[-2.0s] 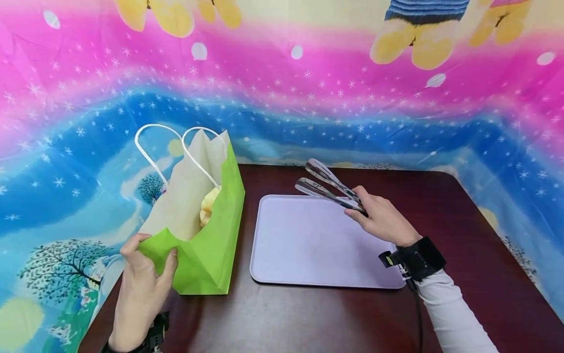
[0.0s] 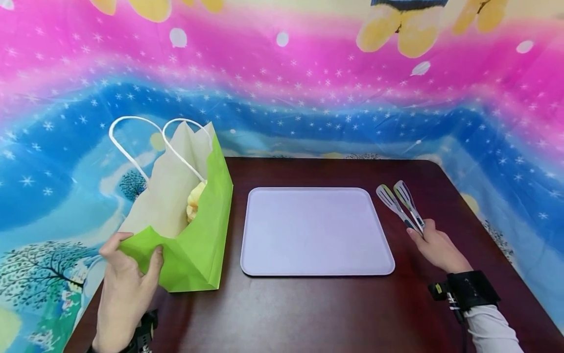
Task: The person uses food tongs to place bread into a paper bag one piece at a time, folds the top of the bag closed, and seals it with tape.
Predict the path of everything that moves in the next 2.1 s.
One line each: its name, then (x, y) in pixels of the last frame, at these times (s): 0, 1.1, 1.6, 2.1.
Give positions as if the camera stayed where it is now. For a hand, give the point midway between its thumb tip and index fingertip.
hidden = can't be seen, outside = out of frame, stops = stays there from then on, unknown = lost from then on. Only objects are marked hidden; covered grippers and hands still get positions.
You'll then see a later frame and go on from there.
metal food tongs: (410, 217) (428, 241) (426, 242) (428, 248)
right hand: (417, 229) (434, 245) (430, 255) (438, 239)

